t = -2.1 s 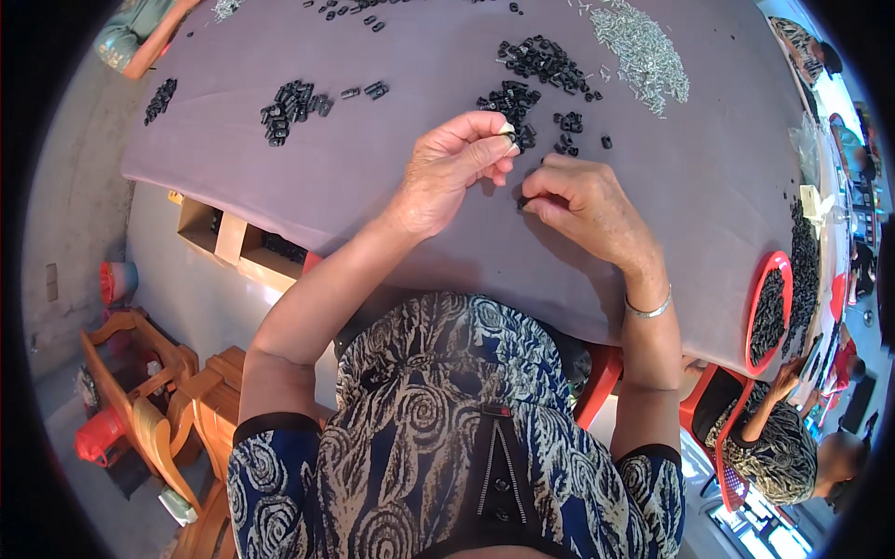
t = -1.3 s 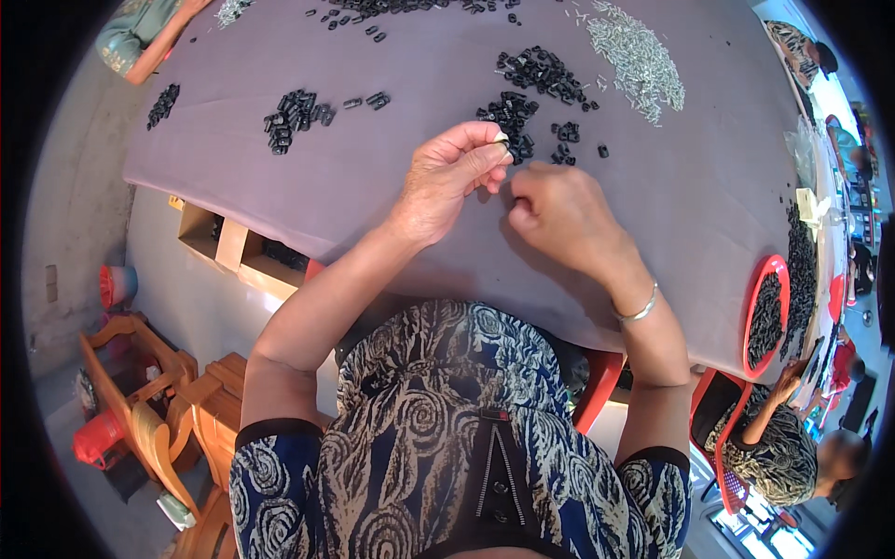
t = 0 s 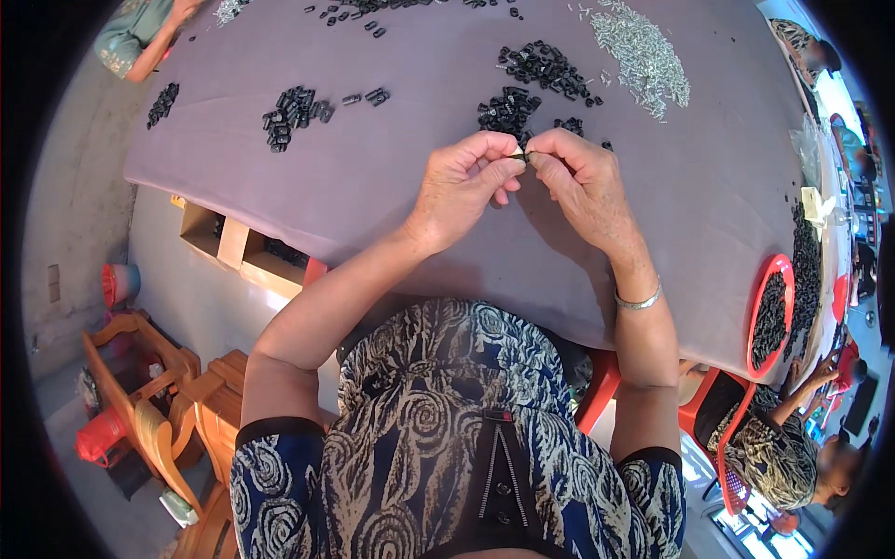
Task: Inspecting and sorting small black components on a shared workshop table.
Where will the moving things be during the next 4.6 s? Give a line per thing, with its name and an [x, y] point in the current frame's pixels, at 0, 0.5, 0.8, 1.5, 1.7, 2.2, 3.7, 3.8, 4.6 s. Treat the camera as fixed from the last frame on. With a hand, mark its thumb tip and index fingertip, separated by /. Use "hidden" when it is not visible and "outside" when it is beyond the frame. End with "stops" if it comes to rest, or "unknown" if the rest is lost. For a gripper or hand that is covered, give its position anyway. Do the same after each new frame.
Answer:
black plastic clip body: [515, 157] [517, 161] [516, 163] [516, 152] [521, 164] [525, 173] [548, 168] stops
small black plastic cap: [527, 157] [527, 161] [526, 163] [526, 153] [529, 167] hidden [554, 164] [554, 164] hidden
left hand: [514, 162]/[521, 159] [516, 164]/[522, 164] [514, 167]/[521, 168] [513, 156]/[517, 154] [517, 168]/[522, 156] [520, 181]/[528, 169] [484, 131]/[476, 173] [485, 130]/[477, 174] [518, 186]/[514, 157]
right hand: [541, 159]/[537, 156] [542, 164]/[541, 162] [539, 164]/[539, 164] [544, 146]/[533, 174] [538, 144]/[518, 184] [534, 157]/[510, 180] [577, 161]/[571, 151] [577, 160]/[572, 151] [533, 166]/[536, 160]

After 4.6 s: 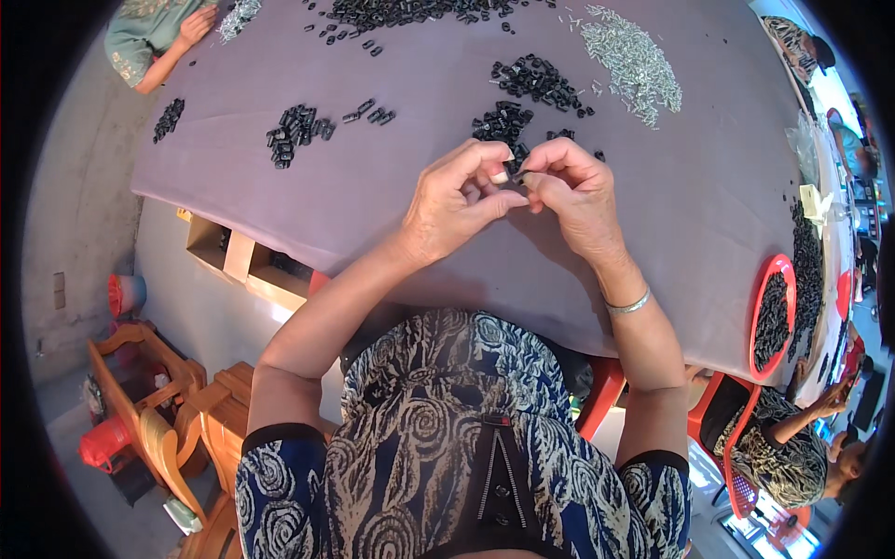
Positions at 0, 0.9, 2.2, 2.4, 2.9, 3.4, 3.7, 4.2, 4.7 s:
black plastic clip body: [519, 177] [506, 167] hidden hidden [499, 158] [494, 156] [488, 149] stops
tiny silver metal pin: hidden hidden hidden [530, 134] [506, 156] [499, 154] [491, 149] hidden hidden
left hand: [513, 197]/[507, 168] [499, 178]/[505, 163] unknown
right hand: [527, 177]/[528, 171] [517, 176]/[517, 176] [538, 132]/[535, 130] [544, 137]/[543, 133] [521, 159]/[522, 155] [515, 159]/[513, 153] [509, 157]/[502, 146] [585, 131]/[584, 125] [583, 169]/[582, 162]

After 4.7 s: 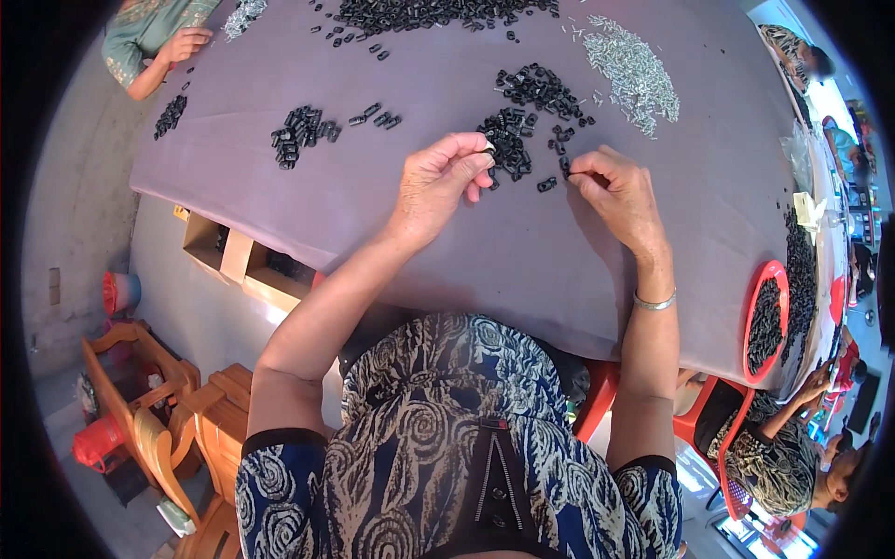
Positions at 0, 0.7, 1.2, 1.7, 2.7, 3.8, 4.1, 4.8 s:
black plastic clip body: [489, 151] [492, 154] [494, 157] [514, 177] [510, 179] [483, 165] [473, 165] [510, 177]
small black plastic cap: [568, 175] [562, 175] [569, 173] [535, 176] [519, 179] hidden hidden [518, 178]
left hand: [484, 157]/[493, 151] [488, 161]/[494, 155] [491, 164]/[497, 156] [508, 184]/[515, 175] [506, 185]/[514, 177] [481, 170]/[489, 161] [475, 169]/[483, 159] [503, 184]/[513, 176]
right hand: [583, 177]/[583, 171] [573, 181]/[567, 173] [579, 176]/[575, 169] [544, 175]/[537, 171] [532, 178]/[526, 174] [512, 182]/[524, 182] [506, 183]/[517, 183] [532, 177]/[526, 179]

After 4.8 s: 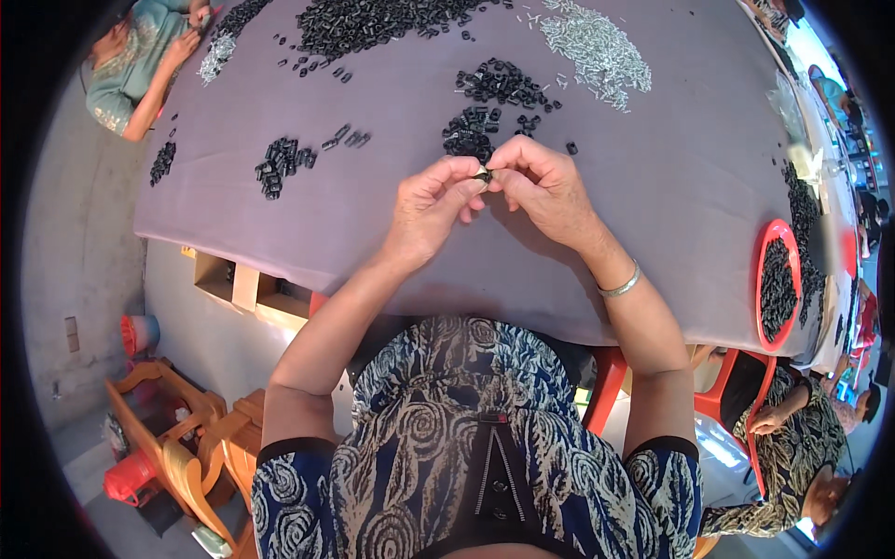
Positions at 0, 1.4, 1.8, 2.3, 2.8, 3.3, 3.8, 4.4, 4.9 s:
right hand: [501, 173]/[496, 175] [506, 181]/[509, 181] [503, 181]/[509, 185] [497, 180]/[504, 183] [504, 174]/[505, 175] [504, 176]/[506, 175] [516, 177]/[514, 177] [512, 175]/[503, 174] [509, 178]/[512, 181]

